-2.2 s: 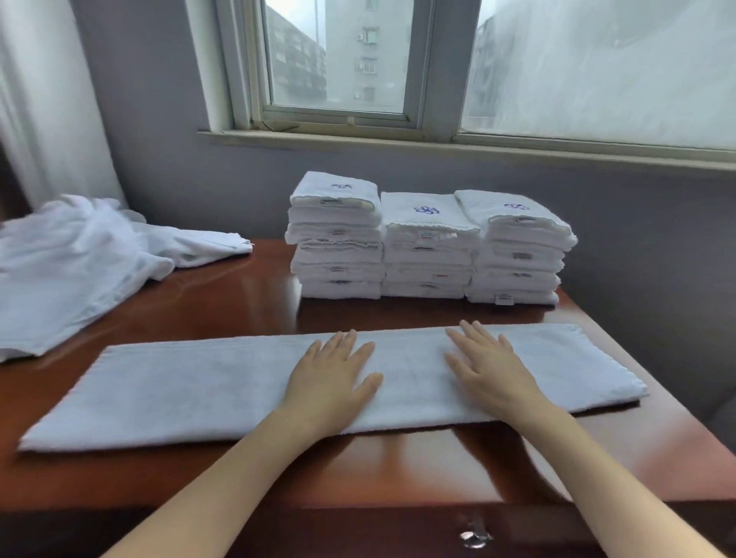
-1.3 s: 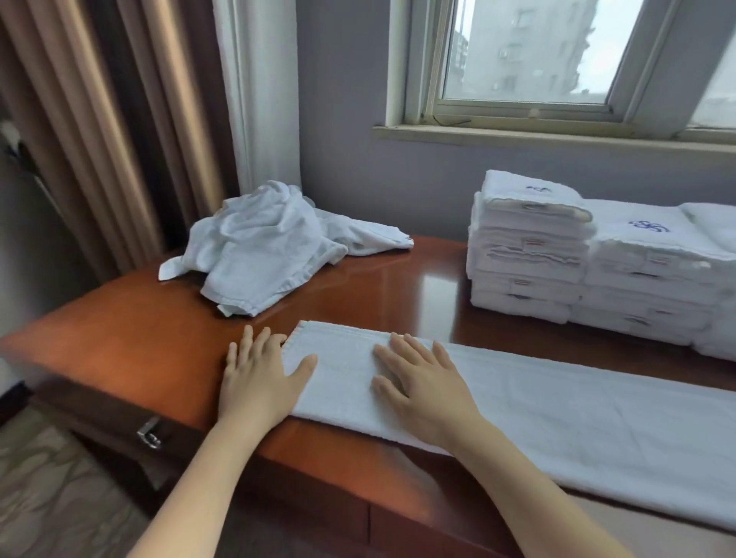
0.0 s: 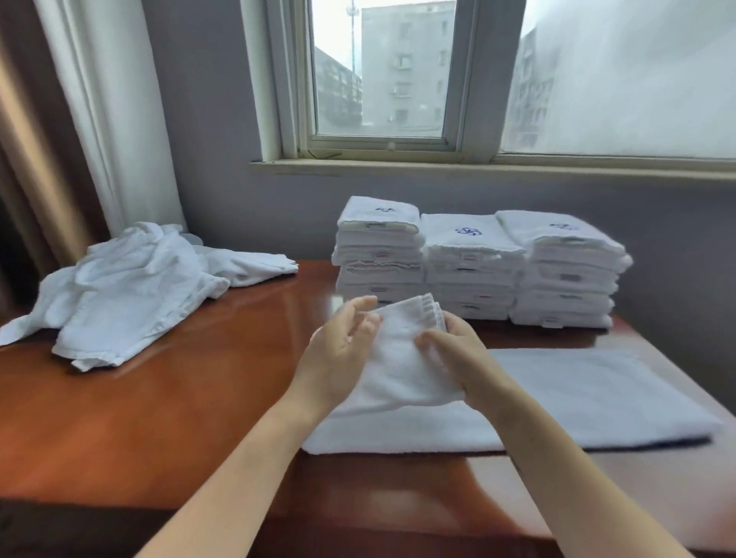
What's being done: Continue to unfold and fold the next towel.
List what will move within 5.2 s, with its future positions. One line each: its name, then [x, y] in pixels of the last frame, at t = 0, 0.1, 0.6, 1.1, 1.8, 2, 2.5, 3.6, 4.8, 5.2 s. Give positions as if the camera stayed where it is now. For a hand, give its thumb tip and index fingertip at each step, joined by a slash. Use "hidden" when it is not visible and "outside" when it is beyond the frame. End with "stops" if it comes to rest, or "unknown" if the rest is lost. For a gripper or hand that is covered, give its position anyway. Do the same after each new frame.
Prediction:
white towel with bright red flower logo: [443, 397] [454, 397] [493, 398] [428, 395] [428, 395] [428, 395] [417, 395] [304, 391] [369, 395] [373, 398]
left hand: [376, 315]/[380, 298] [385, 336]/[388, 318] [405, 387]/[391, 347] [334, 386]/[328, 348] [486, 387]/[476, 355] [494, 388]/[488, 355] [496, 362]/[496, 346] [230, 320]/[260, 351] [363, 370]/[355, 342] [379, 430]/[349, 349]
right hand: [418, 345]/[403, 333] [443, 351]/[429, 342] [430, 381]/[433, 345] [355, 386]/[368, 350] [511, 374]/[519, 350] [530, 371]/[548, 352] [520, 347]/[543, 296] [263, 330]/[270, 296] [381, 357]/[373, 336] [377, 358]/[370, 335]

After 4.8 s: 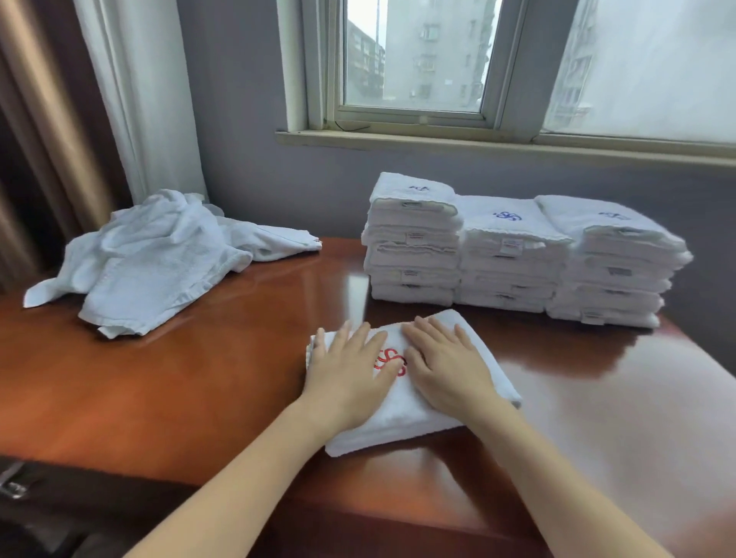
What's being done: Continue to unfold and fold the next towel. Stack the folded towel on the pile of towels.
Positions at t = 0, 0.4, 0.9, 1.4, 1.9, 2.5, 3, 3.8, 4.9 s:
white towel with bright red flower logo: [405, 385] [406, 387] [410, 385] [448, 394] [471, 403] [475, 405] [503, 308] [520, 169] [497, 199]
left hand: [394, 357]/[384, 327] [411, 421]/[378, 334] [412, 429]/[379, 334] [418, 389]/[421, 366] [415, 412]/[428, 358] [429, 424]/[439, 365] [442, 353]/[476, 265] [486, 187]/[501, 128] [447, 208]/[443, 184]
right hand: [411, 344]/[402, 322] [408, 345]/[399, 321] [426, 378]/[425, 343] [515, 389]/[509, 351] [531, 420]/[523, 363] [537, 452]/[522, 369] [583, 384]/[582, 279] [580, 190]/[581, 127] [467, 204]/[456, 185]

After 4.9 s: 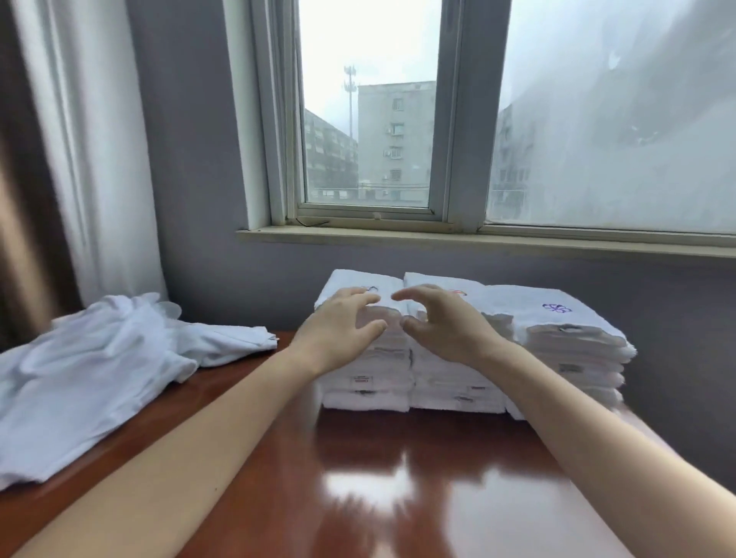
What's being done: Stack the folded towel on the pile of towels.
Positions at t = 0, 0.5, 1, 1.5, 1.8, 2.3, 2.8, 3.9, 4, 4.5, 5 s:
white towel with outlined brown flower logo: [86, 380] [86, 380] [86, 380] [116, 395] [147, 414] [258, 445] [350, 487] [350, 475] [359, 483] [377, 532] [426, 537]
left hand: [382, 319]/[379, 293] [112, 411]/[112, 377] [52, 457]/[46, 453] [53, 410]/[63, 414] [129, 426]/[150, 416] [331, 464]/[343, 471] [493, 534]/[511, 544] [456, 491]/[463, 482] [471, 504]/[475, 487] [515, 521]/[522, 529] [246, 464]/[263, 453]
right hand: [401, 315]/[391, 294] [174, 386]/[156, 360] [102, 442]/[83, 402] [103, 428]/[119, 434] [174, 471]/[180, 483] [407, 485]/[423, 505] [577, 520]/[588, 518] [498, 532]/[487, 483] [517, 534]/[496, 486] [542, 498]/[531, 492] [313, 475]/[308, 450]

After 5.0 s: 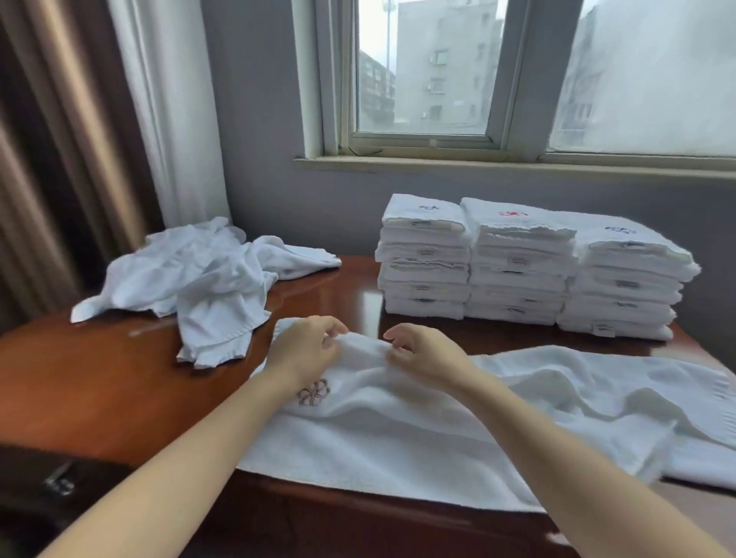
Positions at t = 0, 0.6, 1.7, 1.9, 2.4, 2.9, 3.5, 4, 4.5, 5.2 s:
white towel with outlined brown flower logo: [471, 420] [454, 418] [448, 384] [445, 382] [475, 382] [456, 423] [411, 396] [438, 406] [439, 411] [490, 433]
left hand: [335, 340]/[347, 334] [290, 366]/[272, 349] [271, 265]/[266, 279] [299, 303]/[304, 291] [373, 427]/[359, 422] [419, 365]/[414, 380] [594, 426]/[608, 415] [624, 381]/[612, 399] [597, 401]/[585, 379] [613, 381]/[616, 381]
right hand: [391, 350]/[384, 334] [311, 337]/[317, 332] [324, 329]/[308, 316] [358, 311]/[333, 311] [411, 438]/[407, 429] [488, 386]/[484, 394] [656, 438]/[623, 399] [686, 399]/[667, 419] [629, 416]/[624, 381] [730, 404]/[698, 393]

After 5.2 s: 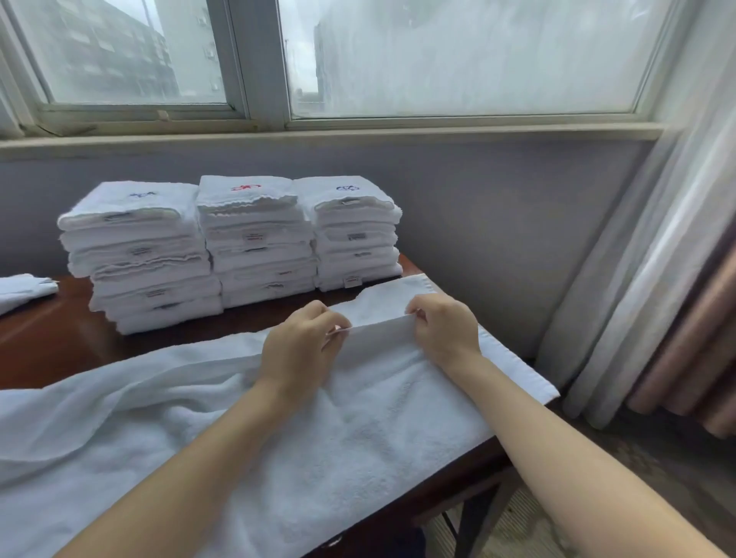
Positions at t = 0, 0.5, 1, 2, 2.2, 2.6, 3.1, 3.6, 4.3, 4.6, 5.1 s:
white towel with outlined brown flower logo: [241, 431] [239, 437] [251, 421] [271, 414] [268, 414] [262, 429] [271, 425] [248, 422] [247, 420] [231, 427] [201, 442]
left hand: [345, 330]/[346, 330] [339, 341]/[339, 335] [359, 341]/[355, 313] [120, 405]/[114, 401] [107, 394]/[103, 408] [71, 350]/[74, 379] [83, 372]/[102, 367] [89, 390]/[64, 375] outside/[17, 323] outside/[22, 407] outside
right hand: [429, 315]/[411, 314] [392, 324]/[377, 313] [371, 334]/[374, 307] [188, 391]/[170, 378] [214, 354]/[199, 354] [168, 354]/[170, 362] [174, 364]/[182, 367] [174, 309]/[176, 316] [146, 338]/[142, 310] [38, 448]/[35, 428] [69, 405]/[48, 407]

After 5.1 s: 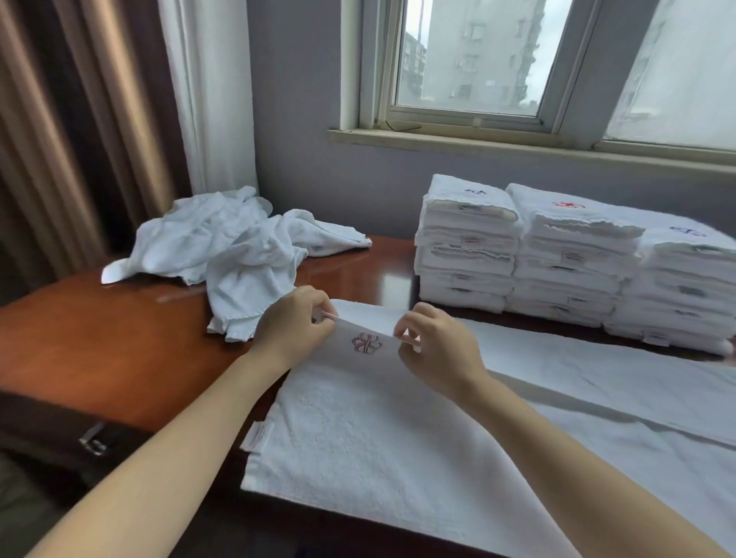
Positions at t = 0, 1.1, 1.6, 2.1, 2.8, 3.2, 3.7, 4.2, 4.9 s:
white towel with outlined brown flower logo: [517, 431] [500, 424] [500, 424] [500, 424] [506, 427] [503, 427] [486, 424] stops
left hand: [328, 319]/[332, 322] [376, 340]/[368, 311] [416, 340]/[396, 310] [537, 403]/[542, 380] [542, 389]/[528, 387] [539, 378]/[528, 382] [557, 350]/[562, 341] [613, 370]/[564, 343] [642, 392]/[622, 361]
right hand: [410, 343]/[397, 338] [399, 346]/[401, 322] [452, 348]/[456, 326] [552, 397]/[547, 359] [566, 411]/[570, 404] [588, 404]/[581, 398] [584, 363]/[560, 336] [630, 369]/[629, 347] [699, 390]/[717, 370]

